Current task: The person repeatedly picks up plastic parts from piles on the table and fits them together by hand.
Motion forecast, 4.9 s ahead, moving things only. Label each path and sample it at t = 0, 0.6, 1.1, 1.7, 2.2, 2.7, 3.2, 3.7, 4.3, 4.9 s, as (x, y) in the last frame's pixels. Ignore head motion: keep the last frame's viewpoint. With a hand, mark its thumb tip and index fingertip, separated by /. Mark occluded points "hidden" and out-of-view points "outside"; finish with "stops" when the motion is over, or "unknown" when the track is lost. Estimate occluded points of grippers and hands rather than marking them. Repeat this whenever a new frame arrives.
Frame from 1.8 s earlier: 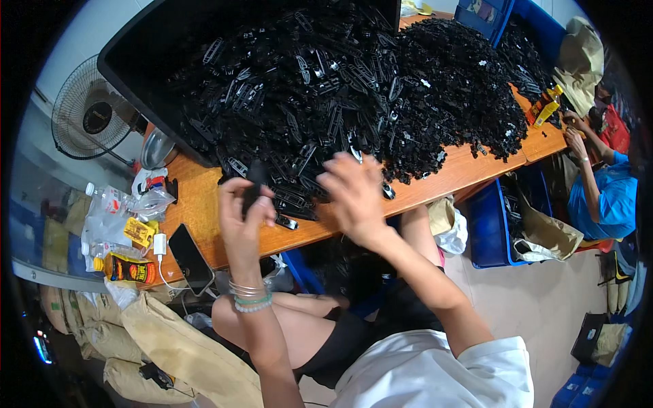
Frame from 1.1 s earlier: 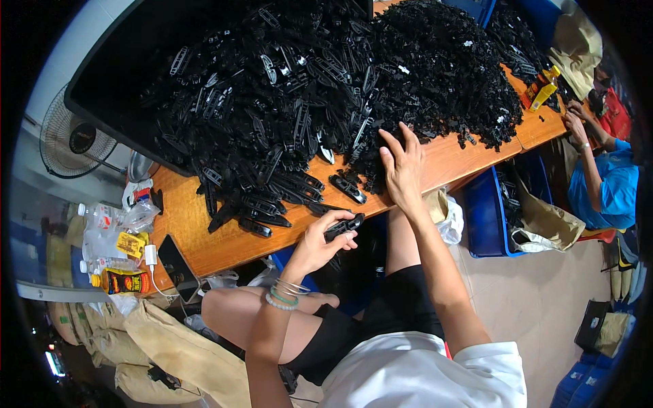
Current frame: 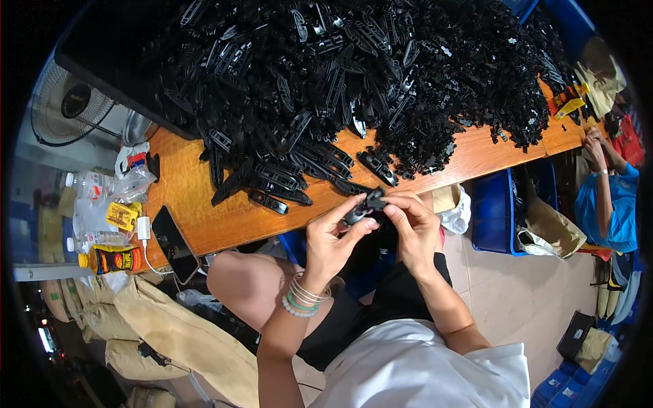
long black plastic housing: (362, 208) (350, 229) (352, 242) hidden hidden hidden hidden hidden hidden hidden
long black plastic housing: (352, 188) (352, 188) (352, 188) (370, 197) (349, 220) (369, 223) (361, 242) (358, 240) (359, 240) hidden
long black plastic housing: (377, 168) (377, 168) (377, 168) (377, 168) (377, 168) (377, 168) (377, 168) (377, 168) (377, 168) (364, 167)
small black plastic insert: (377, 203) (360, 227) hidden hidden hidden hidden hidden hidden hidden hidden
small black plastic insert: hidden hidden hidden (393, 178) (401, 198) (375, 222) (367, 238) (366, 237) hidden hidden
left hand: (367, 222)/(364, 197) (360, 237)/(358, 222) (351, 245)/(354, 236) (355, 207)/(357, 192) (346, 230)/(349, 215) (366, 244)/(355, 219) (370, 251)/(361, 236) (367, 249)/(361, 235) (363, 239)/(362, 226) (382, 176)/(360, 177)
right hand: (386, 207)/(383, 201) (373, 226)/(375, 224) (371, 244)/(370, 230) (402, 185)/(401, 174) (410, 200)/(408, 184) (386, 227)/(383, 216) (379, 242)/(379, 234) (380, 241)/(381, 235) (381, 244)/(378, 229) (416, 172)/(420, 162)

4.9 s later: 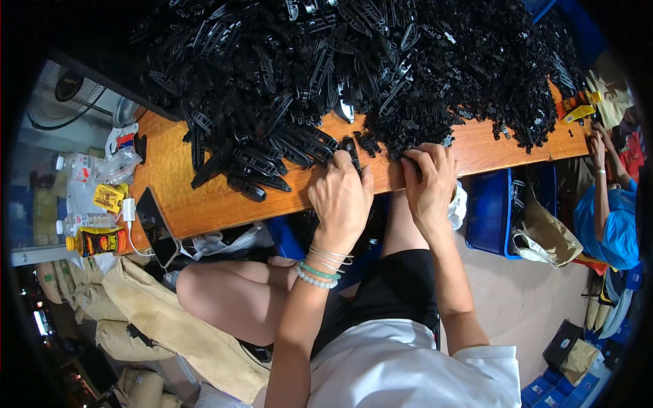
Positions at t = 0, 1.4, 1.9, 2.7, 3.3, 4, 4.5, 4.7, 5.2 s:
long black plastic housing: (350, 155) (359, 233) (342, 229) hidden hidden hidden hidden hidden hidden
long black plastic housing: (246, 188) (246, 188) (246, 188) (246, 188) (233, 196) (340, 227) (330, 230) (333, 224) (339, 222)
small black plastic insert: (406, 156) (363, 222) (353, 227) hidden hidden hidden hidden hidden hidden
small black plastic insert: hidden hidden hidden (395, 169) (387, 181) (349, 224) (342, 228) (342, 223) hidden
left hand: (369, 166)/(346, 165) (356, 240)/(349, 202) (353, 238)/(341, 220) (252, 203)/(250, 201) (239, 201)/(227, 207) (348, 236)/(325, 209) (340, 237)/(322, 226) (346, 230)/(332, 217) (346, 227)/(338, 220)
right hand: (407, 164)/(411, 153) (376, 218)/(371, 211) (371, 225)/(371, 218) (404, 174)/(407, 168) (398, 191)/(401, 185) (362, 231)/(358, 224) (365, 234)/(358, 225) (364, 236)/(355, 226) (357, 232)/(355, 212)

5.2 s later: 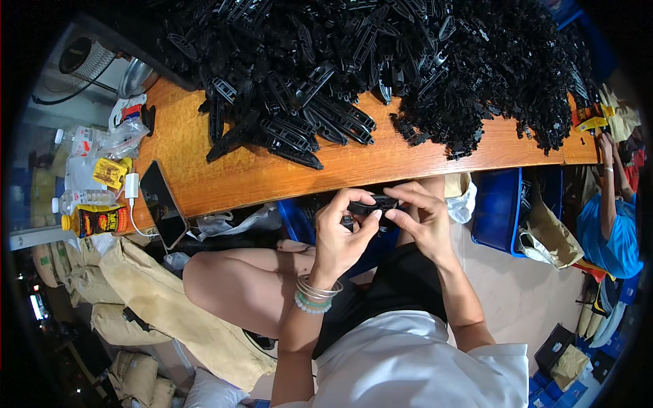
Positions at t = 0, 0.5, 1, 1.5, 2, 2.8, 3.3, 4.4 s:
long black plastic housing: (298, 157) (298, 157) (288, 171) (328, 196) (334, 208) hidden hidden hidden
long black plastic housing: (289, 135) (289, 135) (289, 135) (289, 135) (289, 135) (293, 161) (297, 170) (331, 207)
small black plastic insert: hidden hidden (401, 160) (340, 186) (345, 207) hidden hidden hidden
small black plastic insert: hidden hidden hidden hidden hidden (396, 121) (398, 127) (348, 199)
left hand: (376, 211)/(369, 203) (324, 197)/(325, 193) (300, 177)/(287, 173) (337, 206)/(327, 195) (345, 217)/(338, 201) (302, 174)/(298, 163) (310, 187)/(300, 193) (349, 213)/(342, 201)
right hand: (386, 217)/(386, 196) (435, 158)/(428, 137) (411, 169)/(414, 156) (349, 194)/(345, 182) (365, 216)/(357, 200) (403, 133)/(403, 120) (408, 147)/(402, 132) (366, 211)/(359, 193)

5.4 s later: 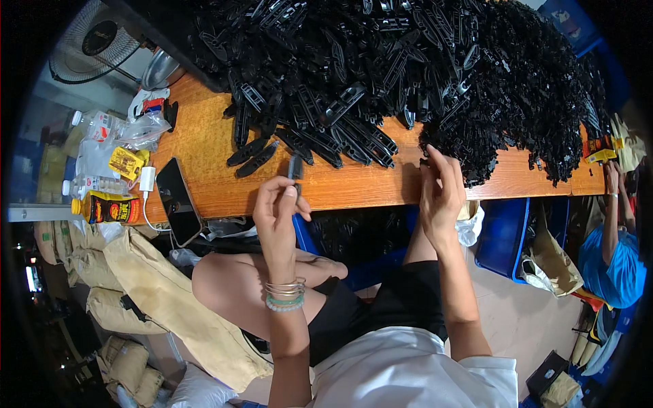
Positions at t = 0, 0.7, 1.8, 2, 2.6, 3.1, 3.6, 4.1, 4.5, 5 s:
long black plastic housing: (295, 173) (365, 213) (367, 227) (366, 232) hidden hidden hidden hidden hidden hidden
long black plastic housing: (257, 160) (257, 160) (257, 160) (257, 160) (264, 177) (350, 204) (376, 207) (361, 225) (365, 223) hidden
small black plastic insert: (424, 161) (382, 203) (376, 223) hidden hidden hidden hidden hidden hidden hidden
small black plastic insert: hidden hidden hidden hidden (423, 155) (406, 174) (378, 210) (372, 224) (375, 219) hidden
left hand: (292, 191)/(290, 181) (365, 226)/(361, 204) (369, 235)/(364, 221) (355, 227)/(357, 225) (267, 183)/(257, 173) (348, 213)/(343, 195) (367, 233)/(360, 205) (374, 235)/(360, 214) (367, 232)/(363, 217) (283, 194)/(271, 181)
right hand: (427, 169)/(426, 155) (389, 212)/(390, 205) (384, 231)/(388, 220) (382, 231)/(385, 219) (427, 163)/(429, 154) (415, 182)/(414, 171) (390, 214)/(390, 206) (385, 225)/(386, 218) (380, 230)/(384, 209) (467, 202)/(468, 189)

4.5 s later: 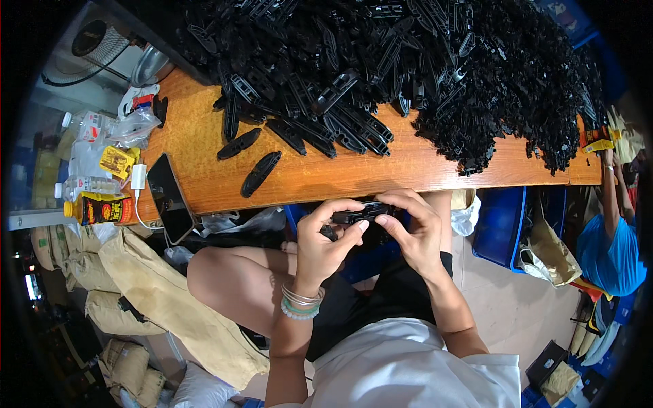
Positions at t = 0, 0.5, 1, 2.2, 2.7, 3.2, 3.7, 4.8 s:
long black plastic housing: (260, 173) (260, 173) (311, 188) (376, 216) hidden hidden hidden hidden
long black plastic housing: hidden hidden hidden (349, 139) (347, 140) (369, 155) (374, 166) (370, 214)
small black plastic insert: hidden hidden hidden hidden (413, 136) (412, 145) (417, 159) (382, 211)
left hand: (363, 223)/(359, 207) (276, 185)/(264, 173) (310, 200)/(298, 180) (374, 226)/(375, 212) (333, 159)/(340, 132) (358, 166)/(359, 154) (364, 185)/(364, 174) (367, 221)/(368, 206)
right hand: (377, 220)/(381, 198) (464, 190)/(466, 177) (440, 183)/(438, 169) (387, 224)/(389, 205) (425, 143)/(425, 133) (421, 154)/(422, 140) (424, 169)/(420, 155) (389, 220)/(389, 201)

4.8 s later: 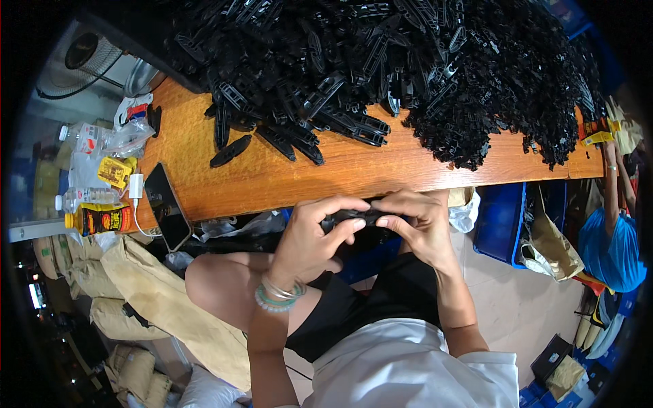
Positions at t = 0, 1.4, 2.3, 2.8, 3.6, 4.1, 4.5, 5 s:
long black plastic housing: hidden (350, 183) (358, 209) hidden hidden hidden hidden hidden
long black plastic housing: hidden hidden hidden hidden (336, 183) (379, 199) (368, 204) (370, 210)
small black plastic insert: hidden (392, 145) (365, 207) hidden hidden hidden hidden hidden
small black plastic insert: hidden hidden hidden hidden (394, 160) (387, 183) (378, 201) (381, 206)
left hand: (357, 224)/(357, 210) (345, 195)/(343, 176) (365, 217)/(360, 199) (353, 180)/(352, 184) (337, 186)/(338, 173) (371, 216)/(364, 192) (375, 214)/(368, 196) (371, 220)/(371, 208)
right hand: (379, 223)/(378, 204) (406, 154)/(407, 143) (389, 213)/(383, 201) (417, 173)/(415, 158) (407, 164)/(405, 150) (399, 191)/(398, 177) (393, 206)/(393, 193) (386, 221)/(387, 199)

